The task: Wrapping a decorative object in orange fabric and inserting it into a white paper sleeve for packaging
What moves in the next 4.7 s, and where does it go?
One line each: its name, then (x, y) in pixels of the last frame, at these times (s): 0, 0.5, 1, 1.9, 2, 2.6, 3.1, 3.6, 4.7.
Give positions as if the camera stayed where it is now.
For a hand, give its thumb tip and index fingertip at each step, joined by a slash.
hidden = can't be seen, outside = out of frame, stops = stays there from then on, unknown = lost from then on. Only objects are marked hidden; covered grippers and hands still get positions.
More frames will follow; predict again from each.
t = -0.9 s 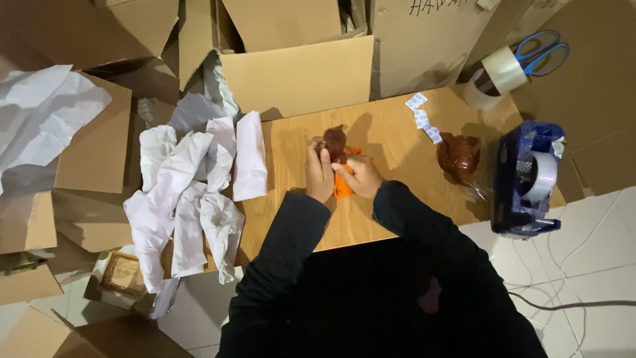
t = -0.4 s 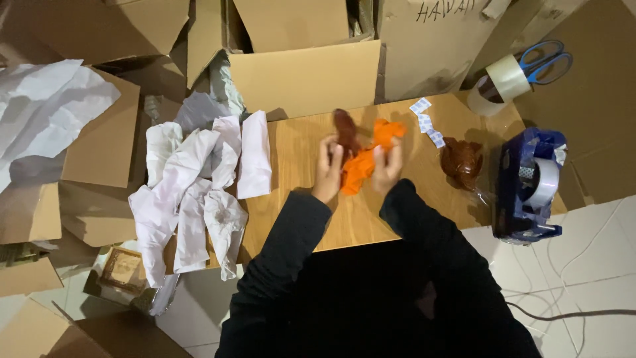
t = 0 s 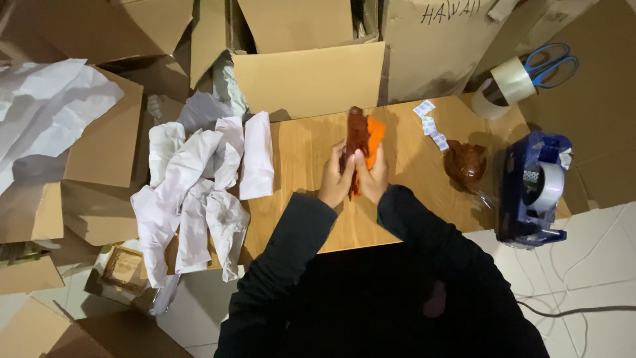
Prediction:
carved wooden dolphin figurine: (357, 139) (360, 143) (342, 157) (337, 172) (336, 184) (343, 177) (336, 165) (346, 178) (371, 150)
orange cloth: (373, 144) (364, 162) (357, 165) (331, 170) (338, 161) (344, 151) (332, 170) (364, 150) (388, 148)
left hand: (351, 156)/(350, 141) (359, 160)/(352, 140) (346, 149)/(342, 145) (334, 148)/(337, 143) (336, 151)/(341, 146) (336, 144)/(342, 143) (325, 139)/(332, 146) (345, 148)/(349, 154) (358, 174)/(367, 145)
right hand: (356, 154)/(364, 135) (349, 150)/(357, 134) (335, 172)/(339, 162) (335, 175)/(326, 167) (347, 158)/(337, 155) (352, 150)/(350, 156) (337, 170)/(339, 178) (368, 137)/(368, 131) (404, 124)/(407, 131)

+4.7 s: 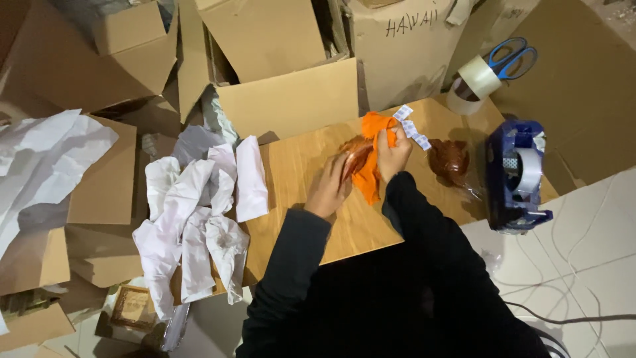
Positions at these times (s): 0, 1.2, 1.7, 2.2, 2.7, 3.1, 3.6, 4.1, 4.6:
carved wooden dolphin figurine: (354, 158) (336, 153) (332, 151) (336, 144) (335, 144) (341, 149) stops
orange cloth: (372, 154) (354, 180) (350, 183) (350, 181) (349, 185) (365, 163) (357, 178) (364, 171) (360, 187)
left hand: (345, 182)/(349, 154) (340, 163)/(326, 142) (335, 161)/(322, 141) (336, 161)/(325, 140) (337, 160)/(326, 142) (333, 159)/(331, 144) (333, 163)/(339, 149) (335, 163)/(341, 151) (338, 165)/(340, 148)
right hand: (383, 130)/(387, 136) (342, 150)/(350, 165) (338, 156)/(348, 142) (344, 150)/(353, 140) (343, 149)/(349, 145) (380, 132)/(370, 134) (354, 146)/(357, 140) (371, 133)/(374, 130) (358, 139)/(356, 131)

